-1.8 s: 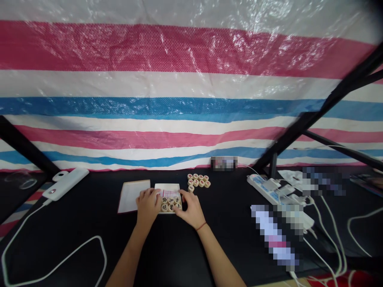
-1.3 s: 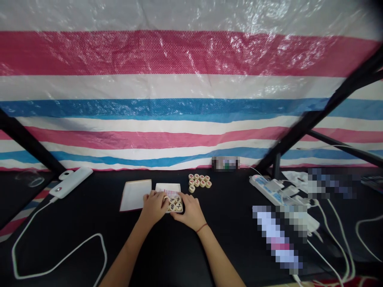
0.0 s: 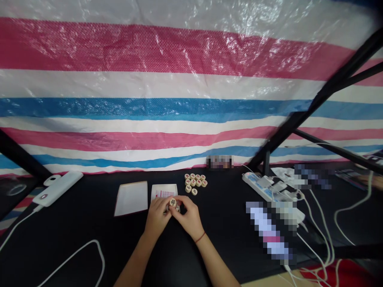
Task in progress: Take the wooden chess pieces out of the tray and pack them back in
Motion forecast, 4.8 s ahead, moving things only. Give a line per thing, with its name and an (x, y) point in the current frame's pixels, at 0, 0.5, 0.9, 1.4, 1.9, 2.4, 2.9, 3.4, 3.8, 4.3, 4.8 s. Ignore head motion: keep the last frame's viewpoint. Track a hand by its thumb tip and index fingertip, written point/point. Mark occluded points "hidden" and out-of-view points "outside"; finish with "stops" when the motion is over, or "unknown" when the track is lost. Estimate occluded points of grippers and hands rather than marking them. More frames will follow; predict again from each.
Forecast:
round wooden chess piece: (173, 203) (195, 190) stops
round wooden chess piece: hidden hidden hidden hidden hidden (182, 196) (200, 192) (200, 193) hidden hidden hidden
round wooden chess piece: hidden hidden hidden hidden hidden (172, 198) (169, 198) (177, 202) (202, 190) (200, 188) (200, 188)
right hand: (173, 207)/(173, 201) (196, 192)/(197, 189) (195, 191)/(195, 189) (175, 209)/(177, 194) (174, 210)/(176, 194) (185, 200)/(185, 195) (199, 193)/(201, 191) (180, 203)/(179, 198) (203, 192)/(203, 188) (200, 191)/(201, 186) (175, 217)/(176, 198)

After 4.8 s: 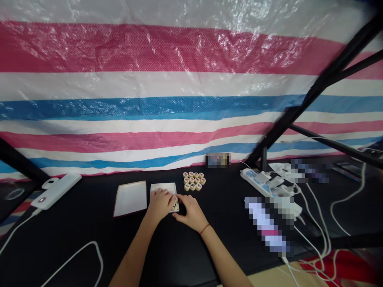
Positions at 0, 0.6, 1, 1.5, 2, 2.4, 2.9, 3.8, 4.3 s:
round wooden chess piece: hidden (178, 199) (207, 189) (204, 189) hidden hidden hidden hidden hidden
round wooden chess piece: hidden hidden (164, 191) (179, 199) (204, 189) stops
left hand: (172, 196)/(173, 198) (176, 199)/(176, 198) (166, 193)/(168, 188) (176, 202)/(180, 194) (179, 203)/(181, 195) (177, 202)/(180, 198) (176, 202)/(180, 199) (176, 202)/(180, 199) (157, 210)/(159, 204)
right hand: (174, 215)/(175, 196) (178, 203)/(177, 196) (206, 190)/(208, 186) (181, 203)/(182, 197) (203, 191)/(203, 187) stops

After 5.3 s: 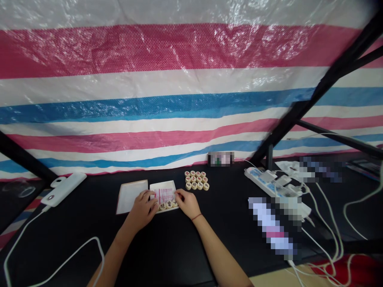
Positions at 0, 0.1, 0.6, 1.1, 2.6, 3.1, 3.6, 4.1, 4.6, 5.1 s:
round wooden chess piece: hidden hidden hidden hidden (173, 203) (192, 193) (189, 192) stops
left hand: (157, 204)/(159, 203) (157, 206)/(158, 205) (157, 209)/(160, 206) (156, 211)/(157, 210) (169, 206)/(172, 201) (167, 202)/(169, 197) (167, 202)/(170, 198) (166, 202)/(169, 199) (159, 199)/(161, 196) (163, 204)/(163, 205)
right hand: (178, 195)/(174, 196) (178, 195)/(174, 196) (178, 195)/(174, 196) (177, 195)/(174, 196) (171, 207)/(171, 201) (194, 196)/(193, 191) (190, 196)/(189, 190) (190, 194)/(188, 190) (189, 195)/(189, 190) (172, 212)/(174, 197)

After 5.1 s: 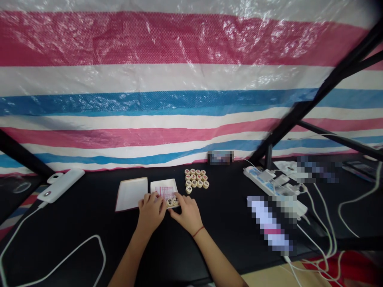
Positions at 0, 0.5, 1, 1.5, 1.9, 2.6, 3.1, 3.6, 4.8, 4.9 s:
round wooden chess piece: hidden hidden (179, 201) (198, 195) (197, 196) (195, 192) hidden hidden hidden hidden
round wooden chess piece: hidden hidden hidden (168, 194) (164, 192) (183, 200) (196, 192) (196, 190) stops
left hand: (163, 202)/(163, 202) (170, 198)/(170, 197) (179, 199)/(180, 200) (168, 194)/(168, 190) (168, 194)/(166, 187) (180, 204)/(182, 194) (177, 201)/(180, 194) (177, 201)/(181, 195) (170, 200)/(171, 202) (170, 200)/(172, 202)
right hand: (171, 209)/(174, 195) (174, 206)/(176, 194) (181, 206)/(180, 197) (198, 199)/(198, 194) (198, 200)/(196, 196) (185, 202)/(185, 196) (196, 195)/(194, 191) (196, 194)/(194, 190) (175, 207)/(174, 198) (175, 207)/(174, 198)

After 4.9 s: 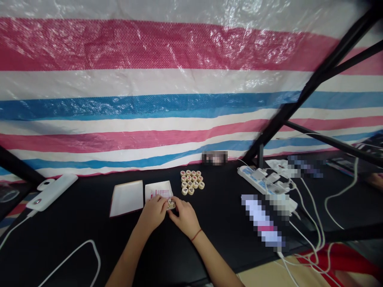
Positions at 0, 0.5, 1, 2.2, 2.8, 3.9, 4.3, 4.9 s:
round wooden chess piece: hidden hidden (166, 194) (198, 194) (200, 193) (197, 191) stops
left hand: (166, 202)/(168, 204) (170, 198)/(173, 194) (171, 195)/(170, 191) (177, 204)/(181, 199) (176, 203)/(180, 200) (167, 202)/(168, 202) (172, 203)/(172, 205) (173, 201)/(173, 196)
right hand: (171, 209)/(170, 200) (173, 207)/(172, 198) (198, 199)/(195, 197) (199, 196)/(197, 192) (200, 195)/(199, 191) (170, 212)/(170, 198) (171, 211)/(170, 202) (199, 199)/(199, 192)

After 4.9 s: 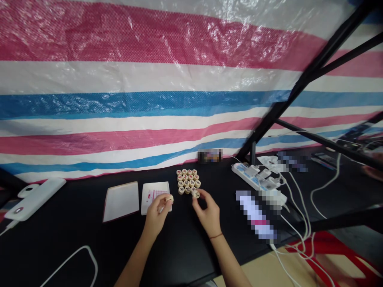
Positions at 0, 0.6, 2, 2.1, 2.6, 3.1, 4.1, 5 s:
round wooden chess piece: (169, 199) (172, 202) (202, 192) (202, 192) (200, 191) stops
folded pink-printed paper chessboard: (156, 196) (156, 196) (156, 196) (156, 196) (156, 196) (156, 196) (154, 198) (187, 222)
left hand: (170, 202)/(169, 197) (174, 206)/(174, 197) (173, 208)/(178, 202) (173, 208)/(178, 202) (174, 209)/(178, 203) (157, 210)/(159, 203) (157, 212)/(159, 211) (154, 212)/(153, 204)
right hand: (196, 199)/(196, 192) (197, 198)/(197, 194) (203, 195)/(202, 192) (202, 195)/(202, 192) (201, 193)/(201, 191) (201, 194)/(201, 190) (156, 194)/(157, 191) (191, 220)/(188, 213)

